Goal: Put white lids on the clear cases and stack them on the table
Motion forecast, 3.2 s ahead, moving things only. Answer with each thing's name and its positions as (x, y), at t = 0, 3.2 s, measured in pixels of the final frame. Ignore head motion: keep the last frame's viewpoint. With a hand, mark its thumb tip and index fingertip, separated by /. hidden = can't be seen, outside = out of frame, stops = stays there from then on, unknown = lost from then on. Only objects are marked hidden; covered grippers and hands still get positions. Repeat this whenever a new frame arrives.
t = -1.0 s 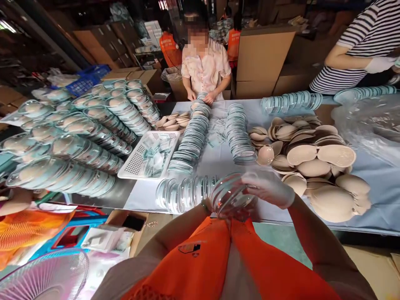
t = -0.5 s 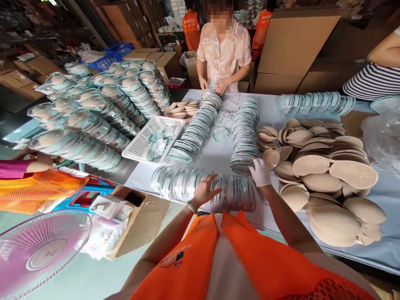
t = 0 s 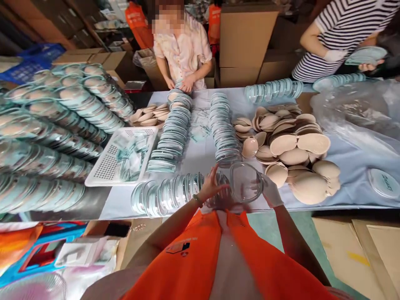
stack of clear cases with white lids: (245, 182) (337, 174)
left hand: (229, 180)/(223, 165) (280, 163)/(275, 164)
right hand: (253, 179)/(253, 173) (316, 177)/(313, 182)

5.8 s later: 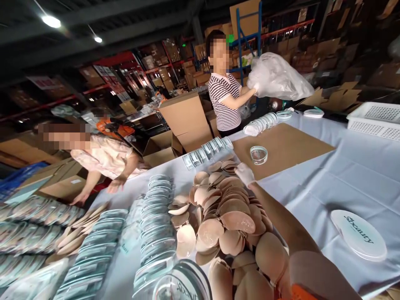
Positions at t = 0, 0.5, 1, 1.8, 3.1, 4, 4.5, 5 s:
stack of clear cases with white lids: hidden (183, 285) outside hidden outside hidden outside outside

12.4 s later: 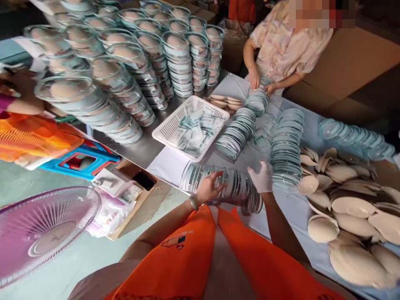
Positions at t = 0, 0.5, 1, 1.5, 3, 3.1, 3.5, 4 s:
stack of clear cases with white lids: (286, 175) (262, 199) (258, 186) (261, 192) (249, 205) (251, 201) (253, 186) (229, 183)
left hand: (227, 185)/(227, 174) (265, 197)/(259, 174) (259, 169)/(257, 165) (268, 175)/(270, 169) unknown
right hand: (248, 169)/(257, 162) (280, 201)/(275, 197) (302, 200)/(285, 195) (327, 194)/(280, 185) (275, 205)/(275, 199) (277, 200)/(275, 198) (275, 194)/(272, 190) (254, 172)/(256, 171)

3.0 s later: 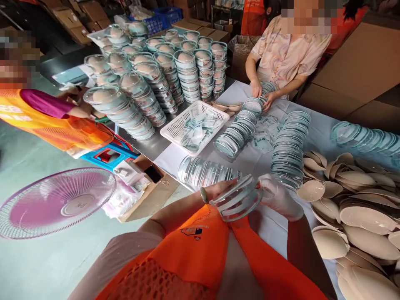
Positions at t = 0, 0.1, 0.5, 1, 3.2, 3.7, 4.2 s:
stack of clear cases with white lids: (238, 198) (240, 195) (242, 180) (220, 178) hidden hidden hidden
stack of clear round cases: hidden (283, 176) (283, 176) (283, 176) (261, 183) hidden hidden
white round Sbeauty lid: hidden hidden hidden hidden (268, 188) (325, 236) outside
right hand: (253, 192)/(254, 187) (257, 189)/(256, 187) (259, 186)/(257, 182) (242, 165)/(246, 165) unknown

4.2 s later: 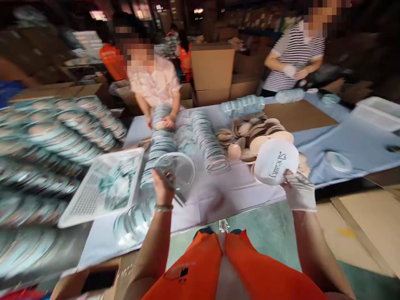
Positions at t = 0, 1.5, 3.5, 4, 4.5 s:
stack of clear round cases: hidden (264, 186) (260, 180) (258, 170) hidden
white round Sbeauty lid: (276, 162) (305, 163) (305, 158) stops
white round Sbeauty lid: (338, 162) (338, 162) (341, 160) (319, 156) (286, 149)
right hand: (272, 168)/(274, 171) (301, 172)/(302, 166) (337, 158)/(347, 160) unknown

